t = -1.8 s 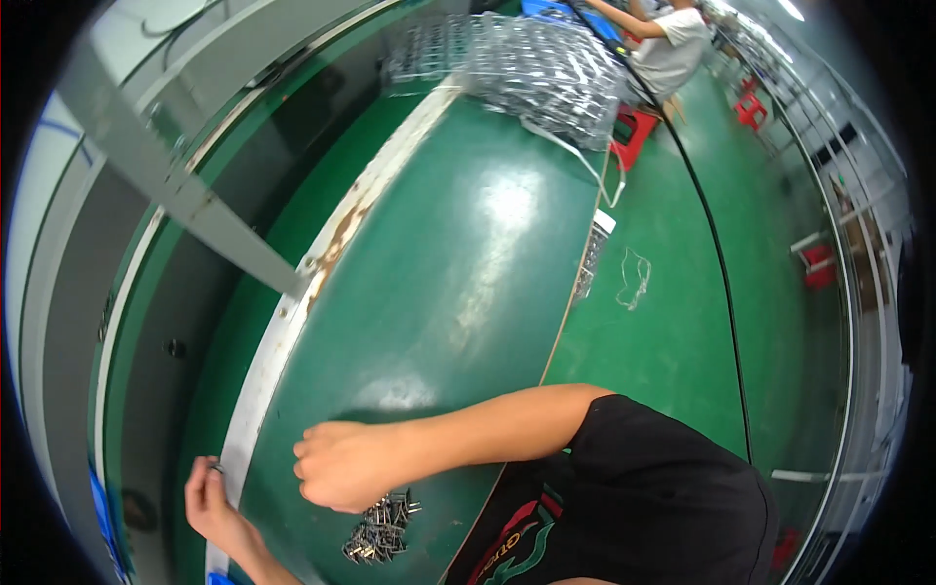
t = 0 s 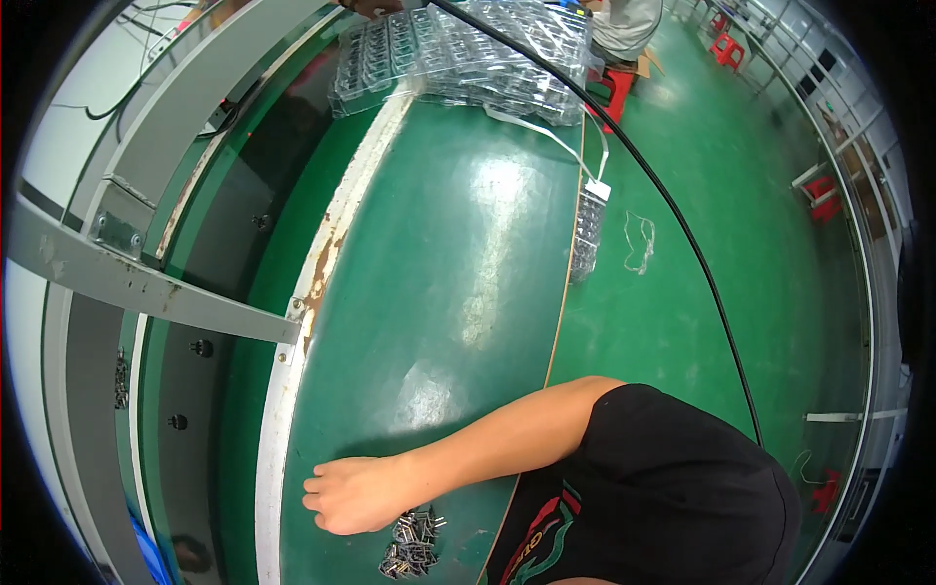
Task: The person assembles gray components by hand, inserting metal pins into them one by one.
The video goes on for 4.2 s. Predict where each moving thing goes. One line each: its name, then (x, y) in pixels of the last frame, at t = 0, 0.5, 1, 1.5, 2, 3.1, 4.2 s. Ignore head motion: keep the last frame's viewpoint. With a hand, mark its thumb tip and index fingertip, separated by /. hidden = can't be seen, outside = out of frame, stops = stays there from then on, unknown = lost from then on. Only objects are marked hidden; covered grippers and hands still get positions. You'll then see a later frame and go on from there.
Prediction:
gray plastic plug housing: hidden (320, 499) (387, 466) (392, 459) (389, 473) (170, 497) (174, 432)
metal pin insert: hidden hidden (304, 531) (301, 535) (299, 551) hidden (173, 431)
left hand: outside (333, 506)/(297, 498) (353, 514)/(305, 508) (354, 521)/(306, 509) (359, 520)/(308, 513) (191, 470)/(181, 464) outside
right hand: (353, 513)/(345, 505) (301, 483)/(293, 476) (318, 505)/(303, 503) (318, 506)/(301, 511) (336, 509)/(315, 519) (375, 487)/(376, 482) (345, 492)/(336, 493)

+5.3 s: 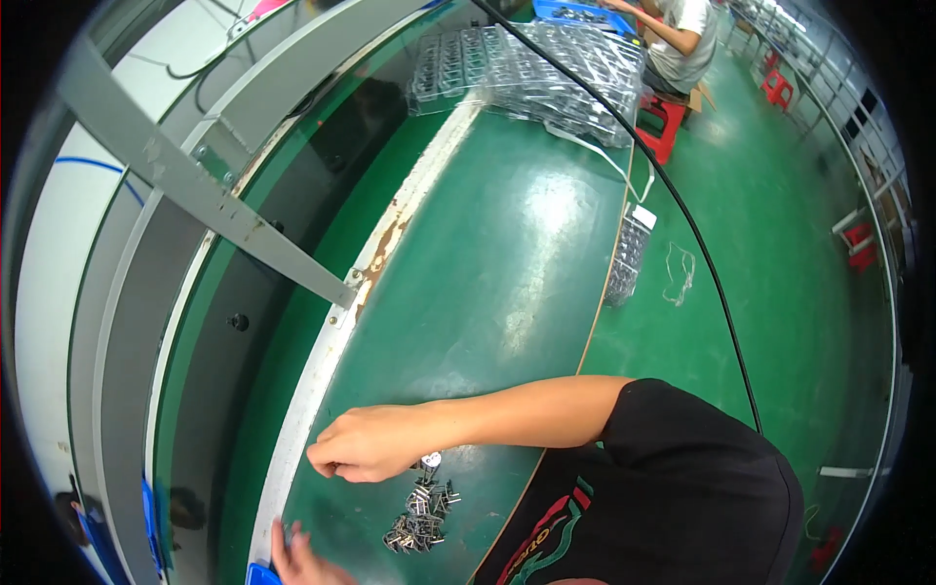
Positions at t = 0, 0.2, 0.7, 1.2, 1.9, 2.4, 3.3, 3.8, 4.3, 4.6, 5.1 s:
gray plastic plug housing: hidden (314, 478) (341, 470) (349, 467) (324, 482) (335, 481) (351, 475) (277, 463) (196, 376) (219, 344) (219, 344)
metal pin insert: hidden hidden hidden (285, 486) (313, 472) (308, 484) (297, 505) hidden hidden hidden (189, 390)
left hand: (299, 540)/(270, 526) (327, 481)/(291, 459) (363, 473)/(319, 455) (359, 483)/(321, 464) (328, 490)/(314, 473) (360, 483)/(314, 474) (364, 481)/(316, 466) (297, 460)/(274, 445) (196, 368)/(188, 367) (177, 437)/(180, 440) (223, 526)/(212, 521)
right hand: (346, 471)/(337, 469) (337, 467)/(321, 465) (334, 454)/(322, 452) (341, 452)/(331, 444) (327, 465)/(325, 460) (337, 462)/(320, 456) (357, 470)/(331, 472) (352, 470)/(310, 460) (357, 474)/(355, 464) (362, 458)/(349, 451) (364, 463)/(346, 465)

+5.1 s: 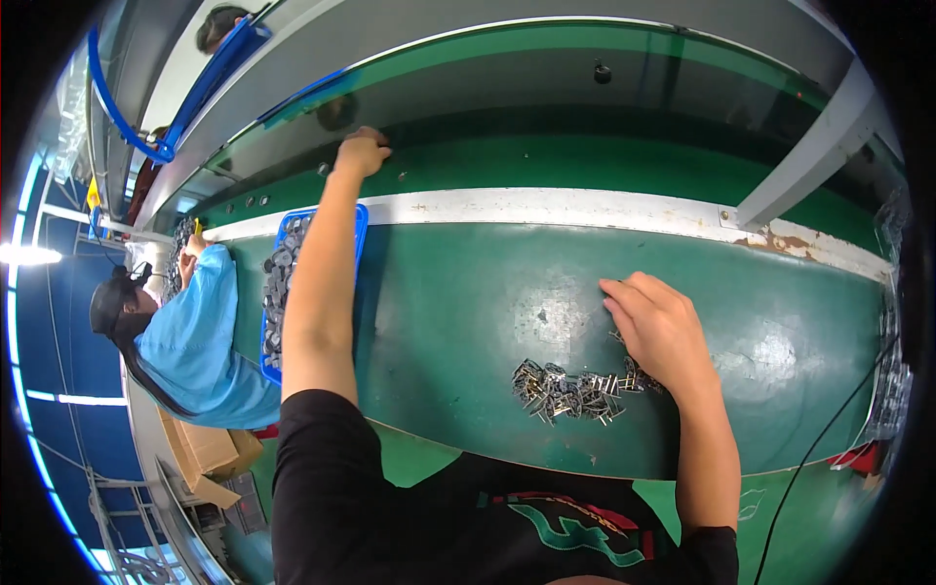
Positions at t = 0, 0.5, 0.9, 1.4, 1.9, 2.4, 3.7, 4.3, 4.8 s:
gray plastic plug housing: hidden (596, 281) (595, 304) (586, 269) (534, 119) (532, 122) hidden hidden hidden
metal pin insert: hidden (619, 287) (596, 302) (585, 267) (557, 182) (532, 121) hidden hidden hidden
metal pin insert: hidden hidden hidden hidden (626, 325) (614, 269) (439, 143) (456, 124) (476, 126)
left hand: (398, 151)/(393, 137) (592, 308)/(593, 242) (602, 335)/(608, 265) (585, 267)/(585, 241) (533, 111)/(524, 108) (555, 219)/(560, 211) (586, 229)/(599, 217) stops
right hand: (621, 306)/(615, 288) (629, 296)/(630, 280) (614, 312)/(613, 301) (637, 310)/(627, 288) (633, 323)/(641, 315) (628, 288)/(619, 271) (436, 133)/(444, 130) (455, 118)/(455, 114) (475, 124)/(476, 122)

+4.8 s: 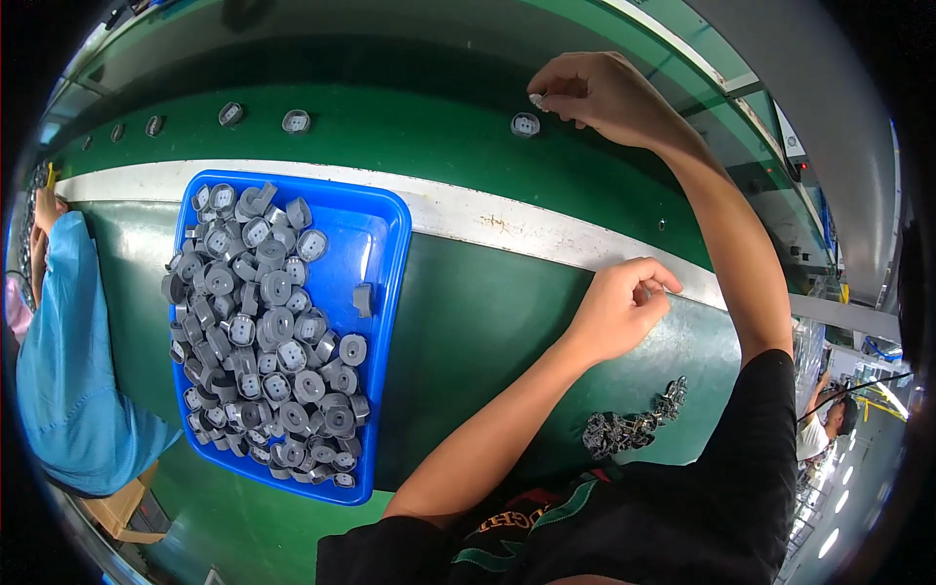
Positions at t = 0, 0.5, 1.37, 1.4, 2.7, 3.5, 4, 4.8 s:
gray plastic plug housing: (525, 126) (525, 126) (589, 148) (590, 148) (639, 174) (651, 298) (679, 373) (653, 352)
metal pin insert: (538, 101) (552, 115) (592, 144) (593, 144) (641, 173) (662, 302) (697, 384) hidden
left hand: (660, 300)/(673, 290) (661, 296)/(674, 291) (659, 295)/(672, 292) (658, 295)/(672, 292) (658, 291)/(670, 288) (647, 294)/(651, 269) (685, 395)/(692, 359) (661, 376)/(660, 329)
right hand: (543, 100)/(535, 93) (557, 105)/(549, 97) (607, 145)/(602, 140) (609, 147)/(603, 143) (656, 184)/(649, 175) (673, 322)/(677, 312) (702, 381)/(710, 372) (684, 375)/(699, 374)

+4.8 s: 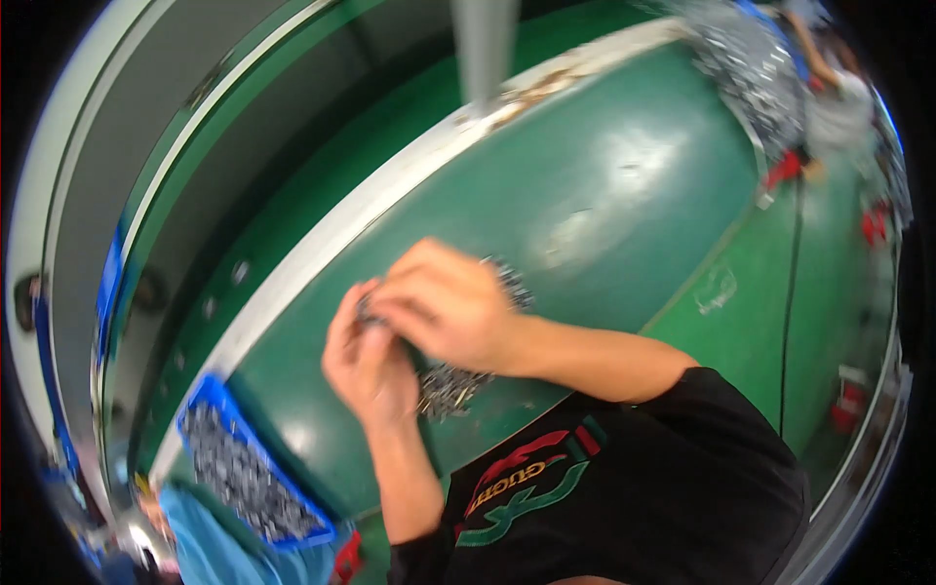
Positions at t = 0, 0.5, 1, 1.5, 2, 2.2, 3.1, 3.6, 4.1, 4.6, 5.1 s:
gray plastic plug housing: (366, 309) (343, 274) (297, 105) hidden hidden hidden hidden hidden hidden hidden hidden
gray plug housing with metal pins: hidden hidden hidden hidden (790, 86) (788, 83) (656, 167) stops
gray plug housing with metal pins: hidden hidden hidden hidden hidden hidden hidden hidden hidden (656, 175) (571, 205)
gray plastic plug housing: (240, 272) (240, 272) (240, 272) (240, 272) (240, 272) (240, 272) (240, 272) (240, 272) (240, 272) (240, 272) (401, 152)
left hand: (378, 325)/(356, 283) (325, 277)/(317, 256) (298, 103)/(300, 101) (277, 244)/(273, 232) (295, 318)/(292, 308) (305, 320)/(304, 306) (305, 325)/(308, 312) (309, 315)/(311, 302) (320, 310)/(324, 300) (372, 185)/(352, 156) (376, 156)/(374, 143)
right hand: (387, 304)/(383, 294) (397, 309)/(376, 295) (796, 104)/(791, 86) (780, 80)/(781, 73) (787, 93)/(787, 84) (789, 88)/(789, 81) (684, 207)/(676, 177) (785, 89)/(786, 86) (791, 100)/(792, 94) (667, 189)/(655, 153) (513, 271)/(494, 250)

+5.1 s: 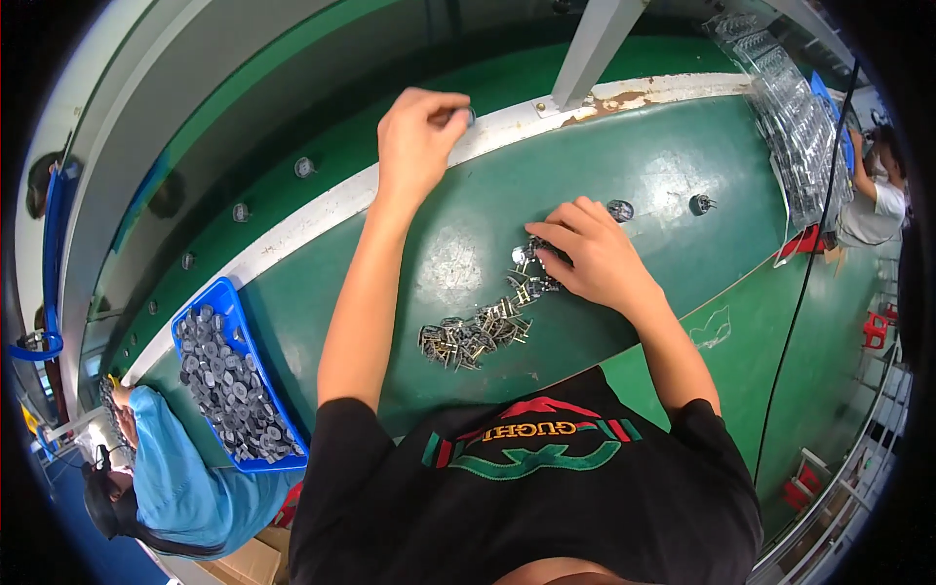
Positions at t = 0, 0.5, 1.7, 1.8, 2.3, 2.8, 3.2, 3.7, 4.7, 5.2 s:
gray plastic plug housing: (462, 117) (400, 248) (423, 241) (427, 226) (442, 52) (479, 36) stops
gray plastic plug housing: (402, 105) (402, 105) (402, 105) (402, 105) (402, 105) (517, 65) (472, 178) (473, 212) (416, 56) (443, 47)
gray plastic plug housing: (304, 167) (304, 167) (304, 167) (304, 167) (304, 167) (304, 167) (304, 167) (304, 167) (304, 167) (501, 68)
metal pin insert: hidden (495, 256) (434, 246) (438, 222) (460, 113) (479, 35) stops
metal pin insert: hidden hidden hidden hidden (507, 265) (481, 205) (503, 205) (480, 216) (453, 87) (443, 46)
metal pin insert: hidden hidden hidden hidden hidden (573, 99) (573, 99) (573, 99) (511, 106) (509, 135)
left hand: (456, 115)/(457, 102) (432, 254)/(428, 216) (441, 262)/(441, 229) (446, 250)/(442, 218) (424, 54)/(422, 47) (509, 83)/(501, 61) (467, 203)/(459, 147) (481, 237)/(471, 185) (417, 50)/(415, 40) (482, 94)/(491, 73)
right hand: (551, 253)/(540, 229) (528, 242)/(526, 233) (463, 246)/(461, 240) (465, 237)/(465, 231) (521, 259)/(495, 260) (503, 215)/(497, 202) (516, 196)/(513, 183) (495, 215)/(487, 200) (527, 128)/(522, 113) (521, 131)/(516, 119)

